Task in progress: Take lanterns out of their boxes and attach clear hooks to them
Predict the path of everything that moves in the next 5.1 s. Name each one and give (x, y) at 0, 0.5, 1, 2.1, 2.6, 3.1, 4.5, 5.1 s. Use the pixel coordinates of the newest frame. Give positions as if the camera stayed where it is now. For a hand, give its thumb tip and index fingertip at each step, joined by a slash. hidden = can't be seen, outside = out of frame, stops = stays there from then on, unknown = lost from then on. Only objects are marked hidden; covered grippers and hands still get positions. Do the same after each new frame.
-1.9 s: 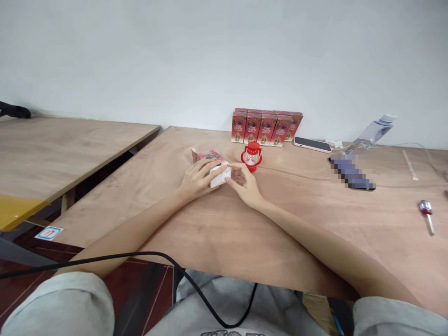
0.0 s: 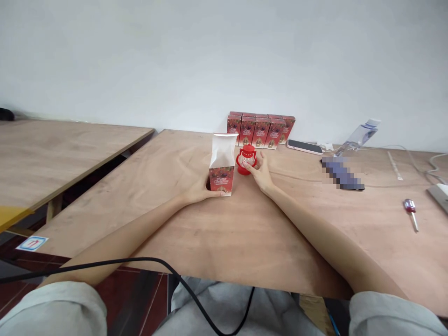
red printed lantern box: (222, 175) (234, 173) (239, 172) (243, 176) (243, 174) (244, 176) (242, 181) (240, 177)
small red lantern: (247, 161) (277, 126) (258, 136) (246, 153) (248, 155) (250, 155) hidden hidden
left hand: (226, 192)/(227, 174) (239, 190)/(238, 173) (244, 191)/(243, 170) (246, 195)/(244, 173) (245, 196)/(243, 175) (245, 196)/(244, 177) unknown
right hand: (245, 164)/(258, 149) (278, 129)/(262, 128) (254, 145)/(257, 133) (239, 162)/(240, 142) (247, 156)/(242, 154) (243, 153)/(245, 152) (244, 165)/(244, 121) (241, 159)/(226, 151)

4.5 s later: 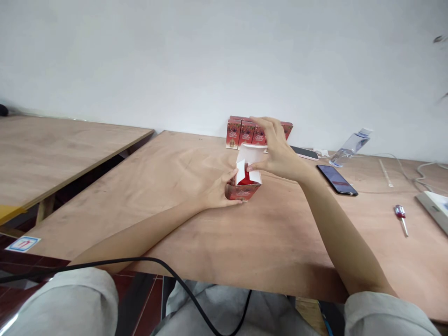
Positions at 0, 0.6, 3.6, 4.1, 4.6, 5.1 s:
red printed lantern box: hidden hidden (213, 130) (241, 164) (245, 171) (244, 170)
right hand: (245, 168)/(246, 127) (243, 162)/(228, 155) (269, 155)/(271, 145) (256, 175)/(260, 154) (263, 169)/(258, 161) (267, 165)/(261, 160)

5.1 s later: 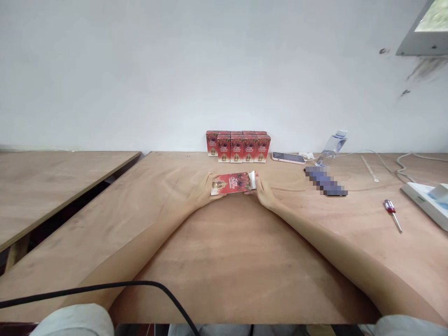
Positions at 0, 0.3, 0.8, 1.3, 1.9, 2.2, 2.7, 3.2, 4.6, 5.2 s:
red printed lantern box: (232, 184) (228, 180) (221, 177) (229, 180) (206, 159) (212, 161) (213, 174) (220, 177) stops
small red lantern: hidden hidden hidden hidden (263, 162) (266, 192) (258, 198) (263, 196) stops
left hand: (224, 193)/(220, 175) (217, 188)/(216, 174) (215, 183)/(208, 168) (215, 187)/(219, 182) (207, 173)/(189, 159) (211, 175)/(192, 159) (217, 185)/(212, 167) (221, 188)/(222, 174) (223, 193)/(224, 175) (223, 192)/(223, 178)
right hand: (254, 176)/(249, 171) (256, 178)/(246, 175) (243, 187)/(241, 189) (243, 187)/(242, 189) (277, 150)/(276, 153) (267, 168)/(271, 173) (264, 178)/(264, 179) (228, 200)/(220, 190) (232, 197)/(229, 198) (237, 200)/(229, 194)

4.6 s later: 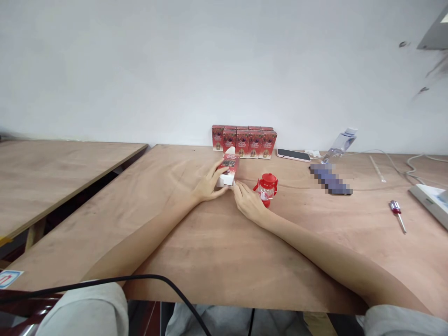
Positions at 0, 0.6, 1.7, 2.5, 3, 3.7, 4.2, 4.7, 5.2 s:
red printed lantern box: (228, 169) (228, 172) (227, 172) (231, 175) (231, 180) (182, 163) (175, 158) stops
left hand: (227, 187)/(229, 169) (227, 185)/(228, 172) (221, 186)/(227, 173) (216, 188)/(233, 174) (226, 193)/(237, 185) (191, 174)/(188, 162) (192, 163)/(186, 155) (209, 162)/(198, 144) (264, 210)/(264, 184)
right hand: (237, 191)/(233, 192) (241, 194)/(233, 188) (232, 198)/(228, 193) (233, 197)/(233, 191) (253, 237)/(253, 238) (369, 182)/(363, 174) (350, 182)/(351, 186) unknown

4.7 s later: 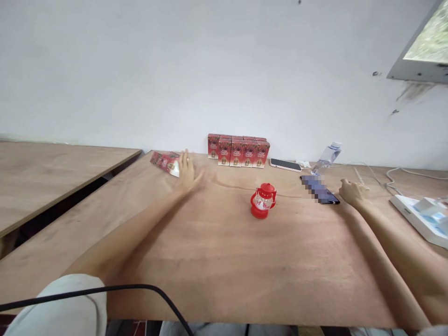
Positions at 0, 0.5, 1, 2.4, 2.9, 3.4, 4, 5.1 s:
small red lantern: (263, 201) (262, 201) (259, 201) (234, 194) (234, 201) (234, 199) (223, 183) (236, 196)
thin clear hook handle: hidden hidden hidden (255, 194) (254, 202) (250, 209) (258, 195) hidden
left hand: (204, 170)/(195, 152) (258, 220)/(258, 194) (255, 210)/(253, 198) (221, 185)/(224, 189) (219, 188)/(226, 194) (216, 188)/(224, 192) (212, 182)/(214, 185) (244, 207)/(245, 193)

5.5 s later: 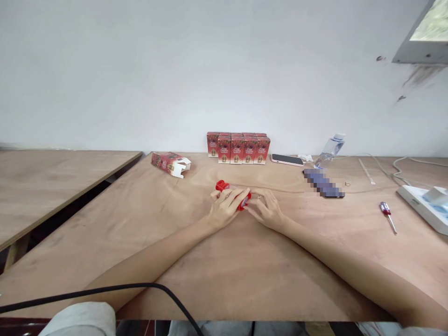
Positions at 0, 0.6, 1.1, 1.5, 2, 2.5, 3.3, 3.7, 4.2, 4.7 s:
small red lantern: (234, 195) (232, 196) (233, 196) (229, 192) (220, 184) (217, 179) (215, 181) stops
left hand: (244, 204)/(249, 189) (240, 200)/(247, 189) (237, 200)/(245, 188) (231, 195)/(238, 184) (221, 188)/(227, 176) (219, 183)/(218, 171) (216, 185)/(217, 175) (217, 188)/(224, 179) (216, 191)/(224, 181) (213, 189)/(217, 175)
right hand: (247, 207)/(245, 204) (249, 204)/(246, 203) (251, 203)/(248, 204) (260, 192)/(262, 194) (241, 198)/(240, 198) (229, 175)/(227, 178) (230, 184)/(226, 184) (226, 184)/(224, 184) (226, 185)/(223, 187) (228, 182)/(228, 187)

